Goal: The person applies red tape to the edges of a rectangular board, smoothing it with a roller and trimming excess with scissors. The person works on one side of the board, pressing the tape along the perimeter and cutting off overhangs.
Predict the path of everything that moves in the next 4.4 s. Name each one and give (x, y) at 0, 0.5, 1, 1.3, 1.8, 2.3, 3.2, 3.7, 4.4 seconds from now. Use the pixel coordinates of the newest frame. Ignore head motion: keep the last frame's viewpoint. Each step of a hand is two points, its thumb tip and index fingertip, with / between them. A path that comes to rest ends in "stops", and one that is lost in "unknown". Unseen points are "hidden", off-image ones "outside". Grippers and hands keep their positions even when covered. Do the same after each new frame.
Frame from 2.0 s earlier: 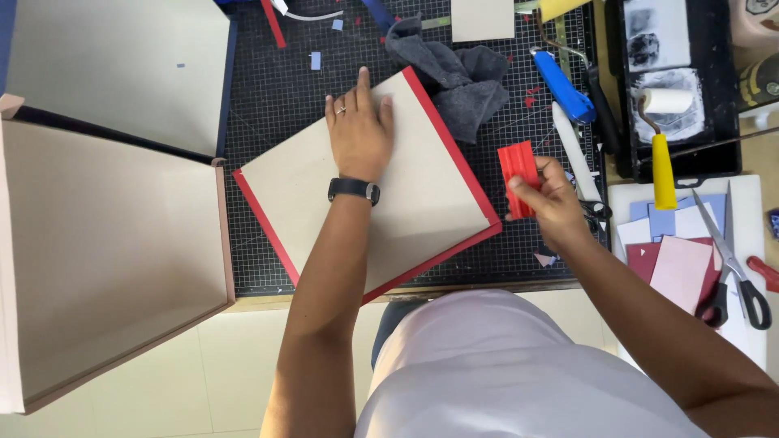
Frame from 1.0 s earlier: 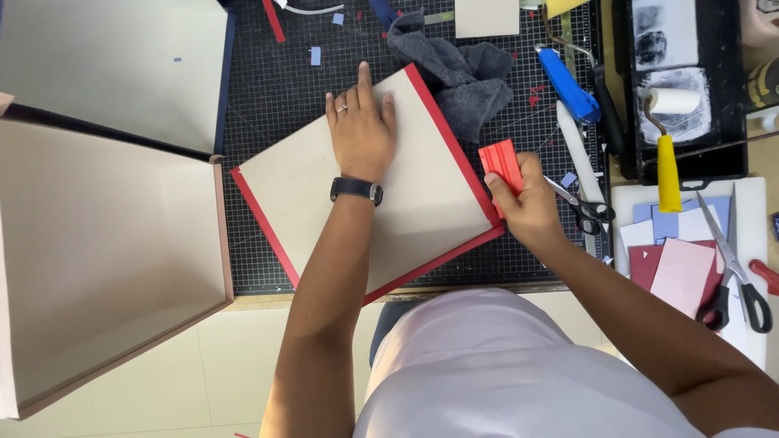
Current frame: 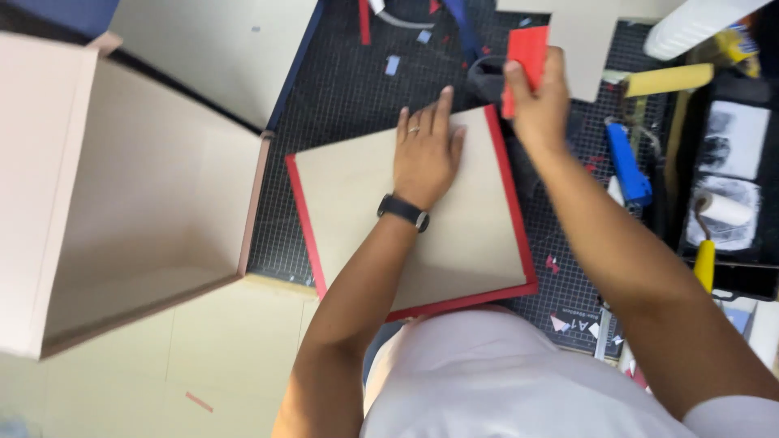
red-edged rectangular board: (410, 219) (415, 225) (458, 222) (459, 225) (456, 221) (454, 222) (391, 217) (398, 229) (401, 221)
red plastic squeegee: (525, 67) (408, 133) (458, 120) (374, 154) (347, 160) (368, 105) (484, 234) (549, 238) (507, 183)
left hand: (462, 130)/(447, 90) (365, 358)/(270, 314) (389, 309)/(307, 270) (435, 331)/(412, 281) (431, 326)/(426, 280) (425, 323)/(419, 283) (334, 147)/(276, 110) (438, 120)/(418, 82) (438, 118)/(417, 79)
right hand: (513, 63)/(528, 63) (399, 140)/(424, 136) (452, 120)/(480, 122) (383, 162)/(374, 141) (362, 166)/(343, 144) (378, 112)/(363, 88) (459, 254)/(468, 232) (542, 246)/(540, 216) (502, 187)/(499, 175)

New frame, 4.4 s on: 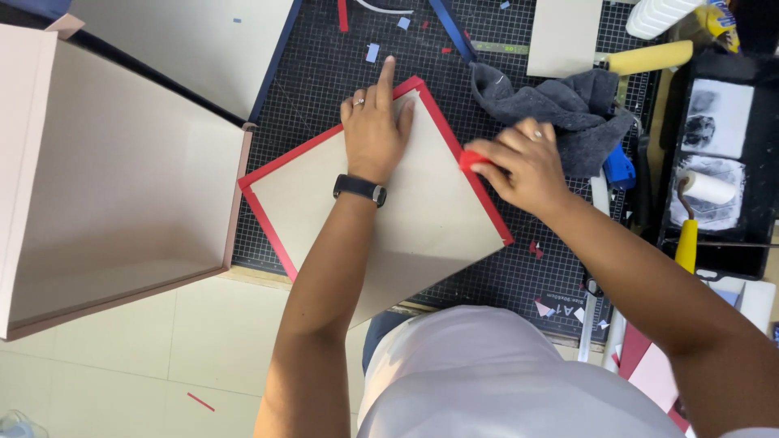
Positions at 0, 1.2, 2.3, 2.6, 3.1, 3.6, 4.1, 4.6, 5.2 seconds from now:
red plastic squeegee: (477, 161) (469, 146) (461, 119) (466, 135) (500, 195) (434, 84) (494, 189) (541, 180) (520, 198)
right hand: (471, 164)/(470, 153) (467, 144)/(462, 133) (458, 127)/(457, 108) (464, 142)/(458, 124) (501, 199)/(491, 185) (432, 88)/(430, 72) (493, 193)/(486, 178) (526, 187)/(531, 172) (507, 203)/(511, 195)

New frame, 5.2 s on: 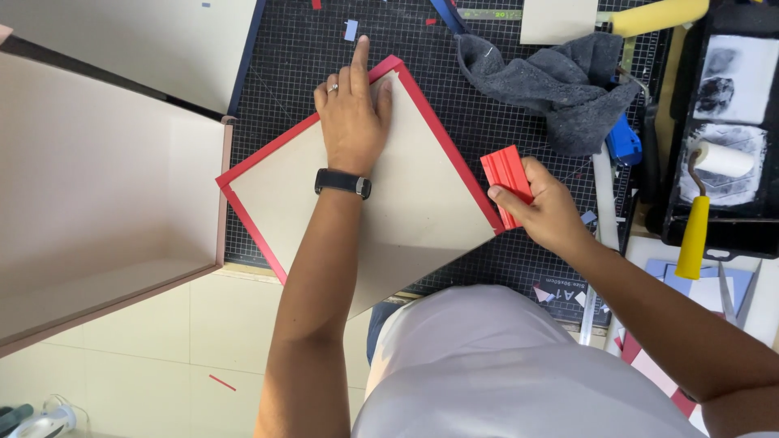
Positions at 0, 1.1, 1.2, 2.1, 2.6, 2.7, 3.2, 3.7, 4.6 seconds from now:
red-edged rectangular board: (363, 195) (357, 199) (355, 198) (358, 200) (348, 211) (348, 211) (338, 206) (400, 189) (393, 187)
red plastic squeegee: (509, 185) (416, 36) (434, 60) (447, 161) (511, 148) (475, 152) (474, 227) (547, 187) (432, 36)
left hand: (385, 82)/(361, 41) (382, 82)/(357, 42) (380, 81)/(355, 40) (375, 84)/(357, 42) (337, 161)/(299, 122) (302, 217)/(251, 192) (267, 163)/(193, 136) (398, 81)/(373, 40) (421, 78)/(397, 43)
right hand: (494, 191)/(500, 181) (414, 39)/(424, 37) (436, 63)/(427, 44) (466, 148)/(441, 155) (495, 152)/(485, 122) (460, 155)/(459, 131) (442, 240)/(460, 219) (545, 178)/(550, 133) (448, 39)/(427, 21)

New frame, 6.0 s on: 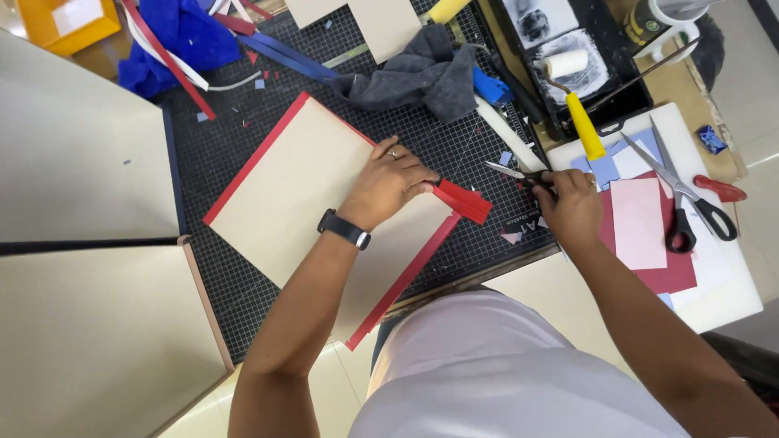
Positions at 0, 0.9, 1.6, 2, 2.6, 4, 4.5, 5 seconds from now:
red-edged rectangular board: (331, 219) (329, 209) (328, 210) (328, 211) (329, 210) (315, 217) (310, 209) (312, 209)
red plastic squeegee: (463, 201) (465, 202) (467, 197) (467, 197) (466, 196) (490, 219) stops
small black-handled scissors: (529, 179) (477, 224) (461, 219) (462, 217) (463, 215) (378, 185) (398, 289) (482, 201)
left hand: (437, 189)/(435, 177) (453, 186)/(453, 181) (448, 183)/(455, 164) (447, 184)/(455, 164) (448, 183)/(456, 163) (253, 219)/(209, 219) (344, 152)/(323, 119) (410, 233)/(403, 231)
right hand: (539, 188)/(547, 177) (465, 242)/(480, 231) (450, 246)/(466, 232) (450, 242)/(468, 226) (454, 242)/(470, 227) (385, 205)/(393, 199) (406, 303)/(401, 292) (490, 215)/(494, 204)

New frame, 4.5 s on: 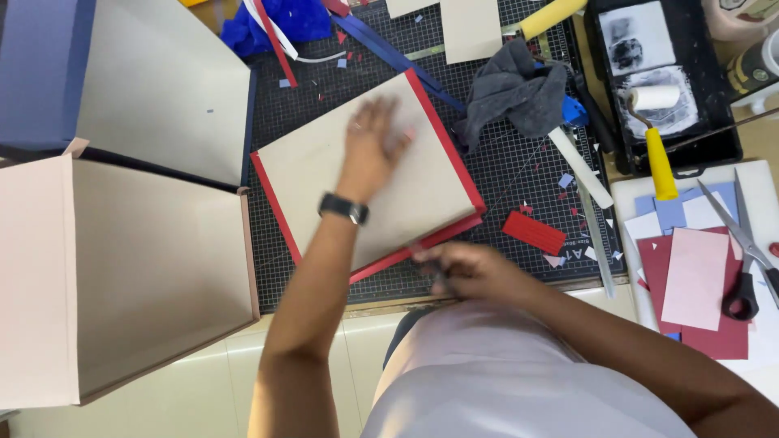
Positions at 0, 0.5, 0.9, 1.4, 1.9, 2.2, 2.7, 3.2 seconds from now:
small black-handled scissors: (435, 270) (533, 209) (504, 201) (486, 193) (484, 193) (483, 194) (485, 197) (566, 179)
left hand: (411, 134)/(398, 99) (455, 224)/(448, 221) (431, 211)/(432, 213) (427, 205)/(430, 205) (424, 207)/(429, 203) (423, 206)/(428, 205) (424, 212)/(428, 209) (475, 206)/(469, 208)
right hand: (438, 288)/(435, 276) (537, 226)/(543, 216) (516, 224)/(528, 198) (504, 216)/(511, 186) (502, 215)/(509, 185) (499, 215)/(507, 189) (502, 210)/(509, 197) (577, 203)/(576, 199)

